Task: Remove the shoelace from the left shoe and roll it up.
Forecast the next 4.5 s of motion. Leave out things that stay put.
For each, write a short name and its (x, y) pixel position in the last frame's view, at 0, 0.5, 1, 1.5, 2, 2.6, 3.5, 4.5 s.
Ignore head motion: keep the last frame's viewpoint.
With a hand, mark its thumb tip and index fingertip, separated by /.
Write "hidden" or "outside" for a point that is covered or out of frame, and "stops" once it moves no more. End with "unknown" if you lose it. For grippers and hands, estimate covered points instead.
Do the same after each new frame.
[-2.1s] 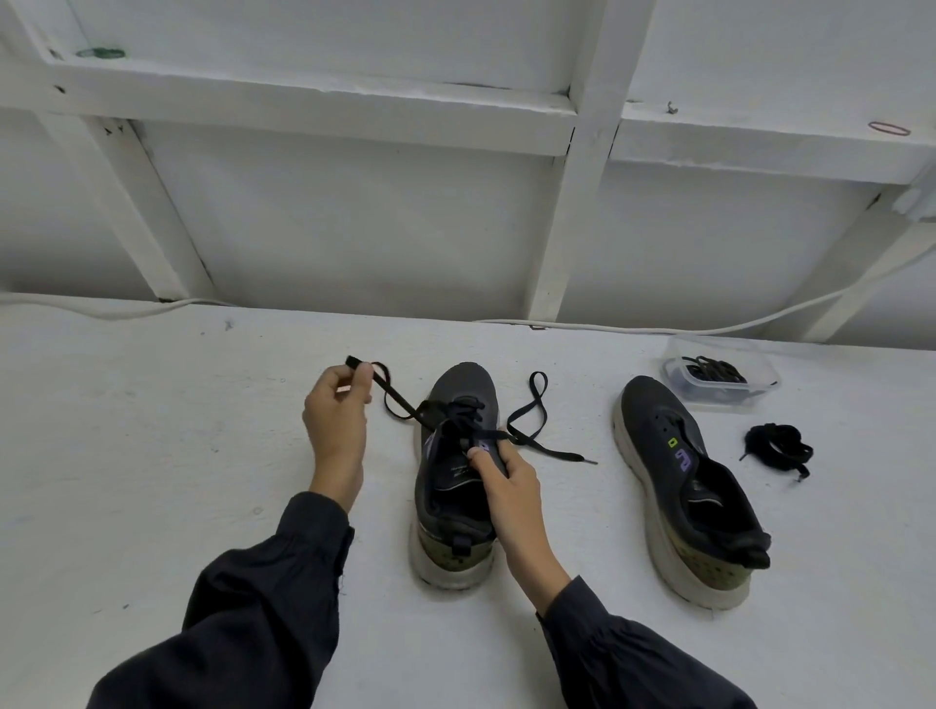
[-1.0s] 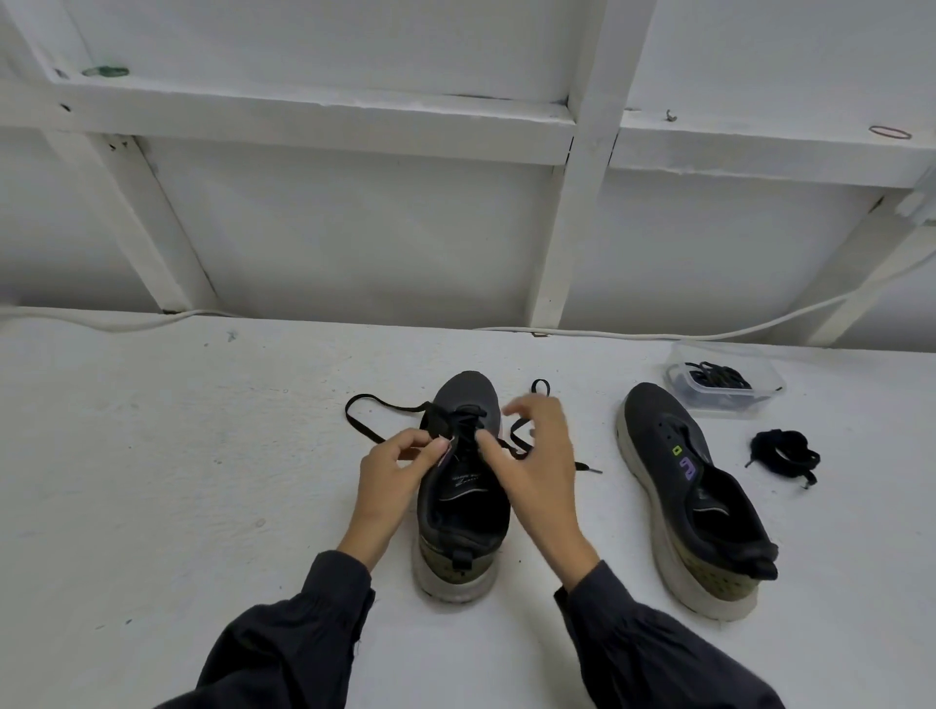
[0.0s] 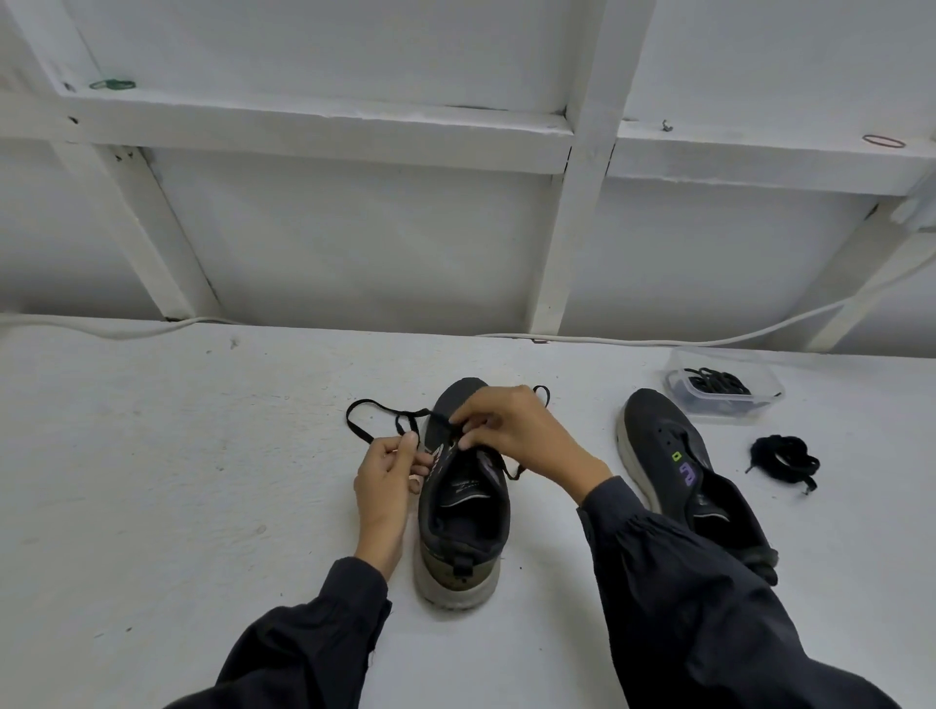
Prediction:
black shoelace: (433, 418) (469, 429) (462, 427) (468, 432) (472, 429) (489, 414) (476, 427) (496, 433)
left hand: (411, 433)/(416, 448) (466, 469)/(451, 438) (447, 478)/(446, 429) (444, 471)/(444, 427) stops
right hand: (462, 441)/(454, 424) (502, 450)/(502, 450) (479, 429)/(487, 431) (481, 441)/(486, 448) (479, 436)/(495, 446) (514, 378)/(521, 390) (479, 427)/(497, 436) (478, 424)/(504, 439)

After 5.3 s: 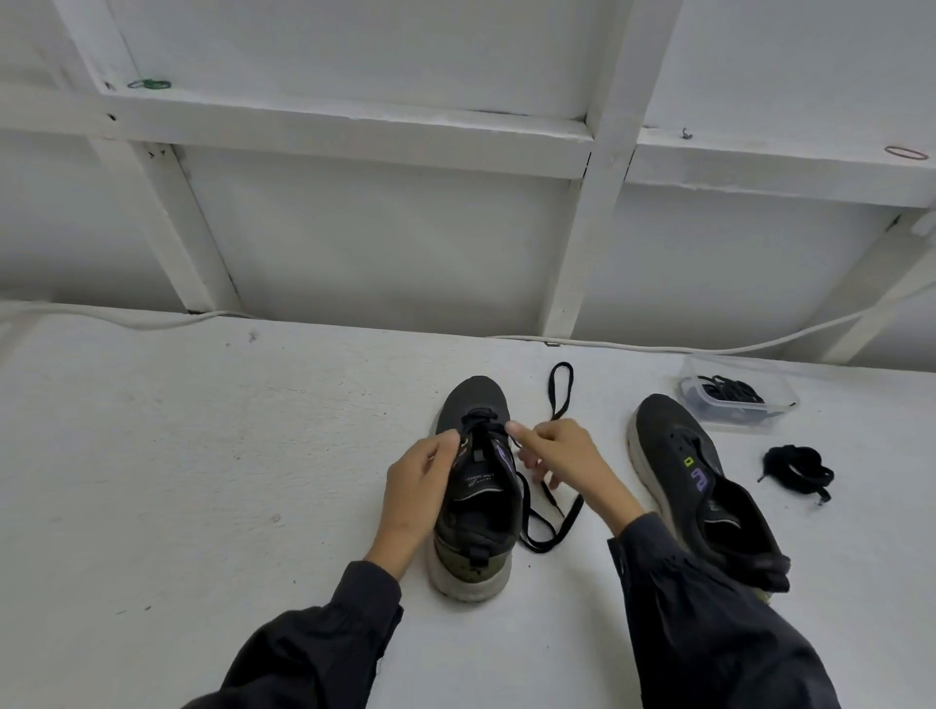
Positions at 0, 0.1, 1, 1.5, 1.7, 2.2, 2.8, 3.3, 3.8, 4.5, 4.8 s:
black shoelace: (521, 443) (512, 436) (530, 439) (530, 438) (499, 426) (494, 424) (496, 423) (494, 421) (490, 420) (483, 418) (480, 416)
left hand: (457, 436)/(469, 436) (459, 441)/(466, 436) (458, 422)/(455, 434) (465, 432)/(458, 438) (440, 395)/(440, 406) (437, 396)/(435, 411) (459, 414)/(448, 435) (461, 409)/(450, 431) (454, 397)/(442, 426) (469, 426)/(455, 438) (423, 370)/(421, 394)
right hand: (505, 421)/(523, 459) (492, 429)/(501, 441) (482, 450)/(498, 419) (483, 453)/(492, 418) (481, 456)/(496, 420) (484, 455)/(494, 420) (482, 457)/(491, 423) (482, 459)/(494, 425) stops

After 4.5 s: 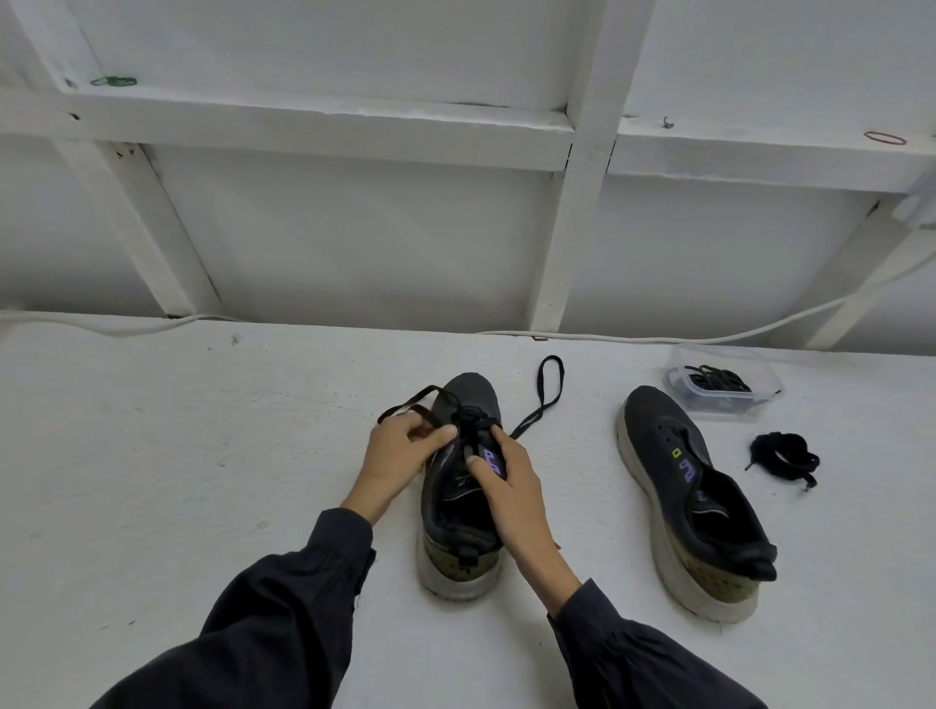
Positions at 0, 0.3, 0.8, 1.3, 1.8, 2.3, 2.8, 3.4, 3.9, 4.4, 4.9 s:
black shoelace: (471, 417) (467, 414) (465, 414) (464, 413) (462, 414) (429, 395) (425, 393) (466, 415) (459, 412) (466, 415) (469, 414)
left hand: (456, 425)/(442, 438) (408, 370)/(406, 394) (408, 370)/(407, 388) (411, 376)/(409, 397) (424, 410)/(424, 428) (429, 415)/(427, 434) (412, 413)/(415, 432) (477, 452)/(462, 421) (456, 471)/(448, 415) stops
right hand: (470, 456)/(486, 420) (468, 456)/(489, 422) (468, 455)/(489, 422) (468, 458)/(489, 421) (465, 456)/(486, 419) (465, 435)/(444, 419) (462, 427)/(453, 431) (510, 429)/(496, 428) (481, 410)/(487, 411) (481, 423)/(486, 428) (483, 424)/(491, 426)

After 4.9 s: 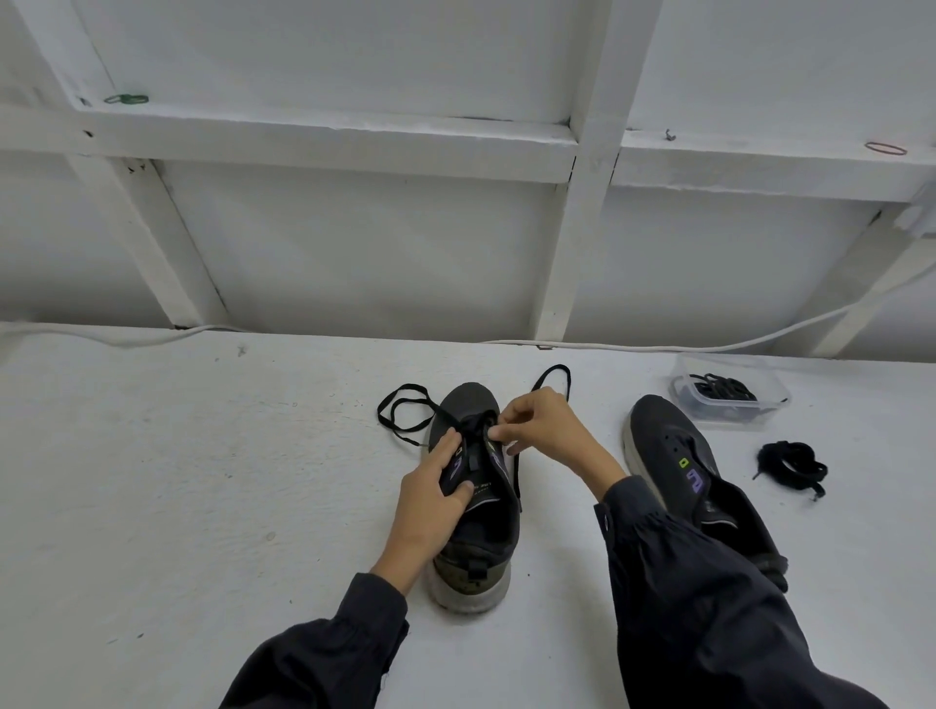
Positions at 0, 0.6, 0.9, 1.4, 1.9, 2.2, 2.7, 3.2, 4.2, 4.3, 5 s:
black shoelace: (475, 424) (484, 417) (487, 414) (490, 412) (502, 418) (513, 412) (497, 420) (515, 401) (529, 406) (528, 406) (521, 411)
left hand: (465, 482)/(456, 429) (465, 483)/(454, 431) (465, 481)/(452, 429) (466, 482)/(453, 430) (465, 481)/(454, 430) (465, 480)/(454, 431) (463, 480)/(454, 431) (464, 478)/(453, 428) (461, 434)/(461, 436) (459, 427)/(456, 431) (454, 421)/(449, 427)
right hand: (489, 434)/(497, 436) (496, 419)/(504, 424) (485, 418)/(498, 424) (488, 410)/(504, 422) (493, 402)/(509, 420) (529, 373)/(529, 383) (498, 400)/(506, 415) (487, 422)/(504, 434) (478, 441)/(508, 406) (478, 447)/(495, 410) (480, 452)/(491, 416)

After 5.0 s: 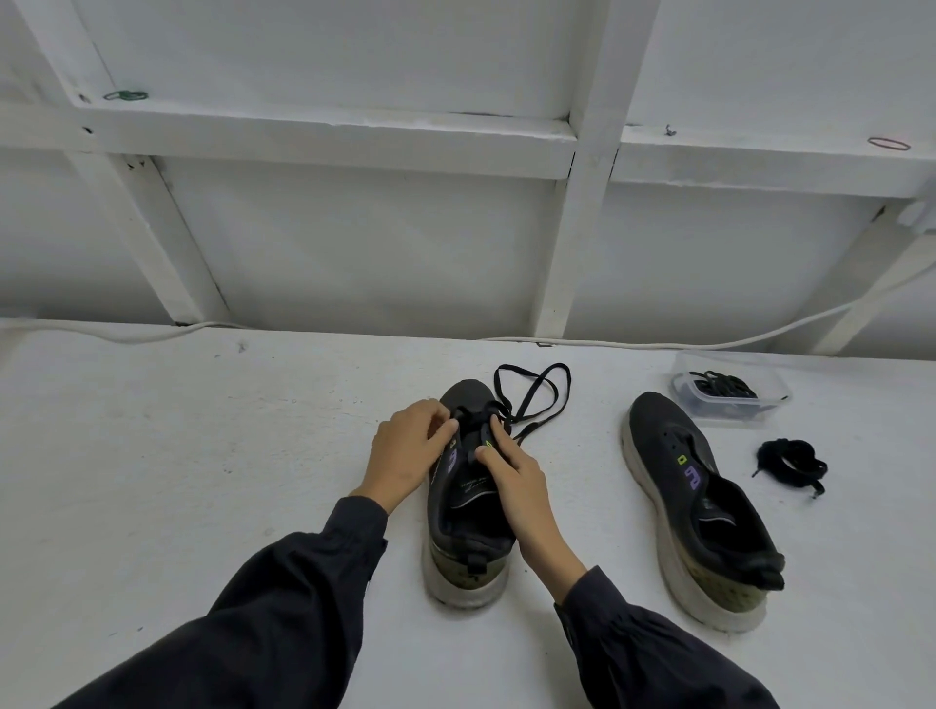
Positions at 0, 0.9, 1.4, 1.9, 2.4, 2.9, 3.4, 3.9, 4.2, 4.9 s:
black shoelace: (519, 408) (510, 410) (499, 410) (478, 415) (468, 418) (483, 416) (480, 415) (472, 416) (463, 417) (445, 394)
left hand: (452, 418)/(447, 423) (426, 390)/(425, 403) (418, 379)/(413, 396) (394, 362)/(395, 378) (385, 353)/(383, 368) (427, 385)/(420, 395) (432, 387)/(424, 401) (451, 422)/(444, 434) (411, 381)/(410, 401) (435, 424)/(430, 439)
right hand: (477, 449)/(489, 413) (476, 456)/(490, 418) (476, 456)/(490, 417) (475, 456)/(490, 419) (475, 457)/(489, 417) (474, 458)/(488, 420) (476, 457)/(490, 419) (474, 456)/(488, 421) (473, 455)/(488, 418) (467, 431)/(439, 414)

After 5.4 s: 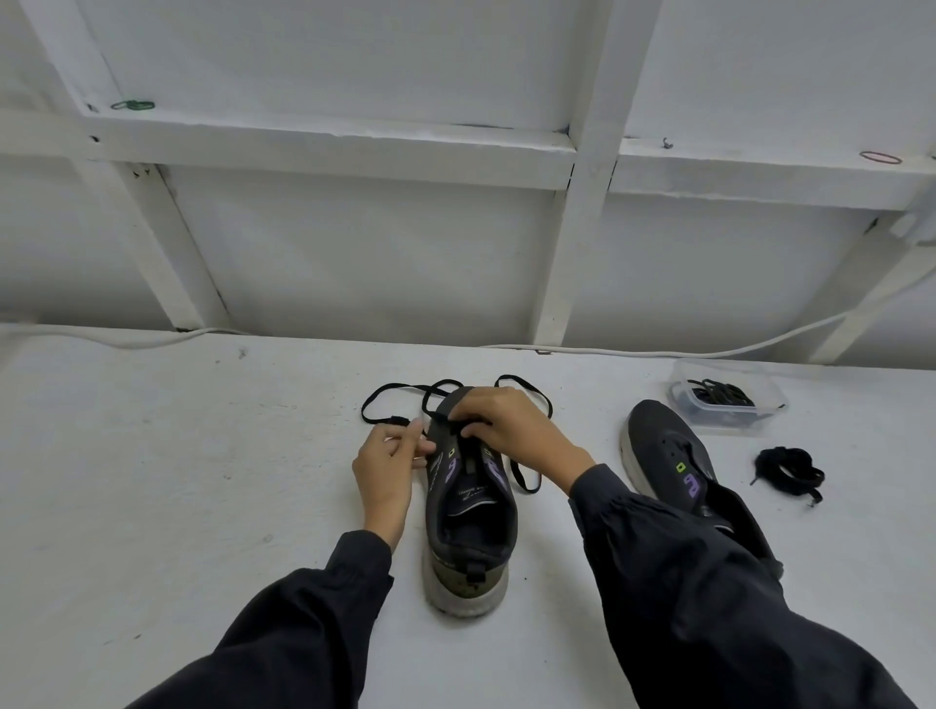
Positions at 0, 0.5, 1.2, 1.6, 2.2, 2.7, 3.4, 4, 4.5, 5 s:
black shoelace: (443, 403) (469, 423) (455, 412) (470, 420) (474, 420) (475, 418) (488, 413) (501, 404) (504, 419) (512, 425)
left hand: (416, 418)/(416, 437) (480, 454)/(453, 417) (482, 459)/(450, 413) (484, 458)/(449, 417) stops
right hand: (466, 428)/(455, 416) (484, 435)/(487, 428) (475, 398)/(478, 399) (484, 426)/(490, 425) (491, 427)/(497, 423) (490, 426)/(498, 424) (501, 379)/(516, 383) (519, 344)/(531, 352) (492, 402)/(510, 409) (485, 423)/(507, 431)

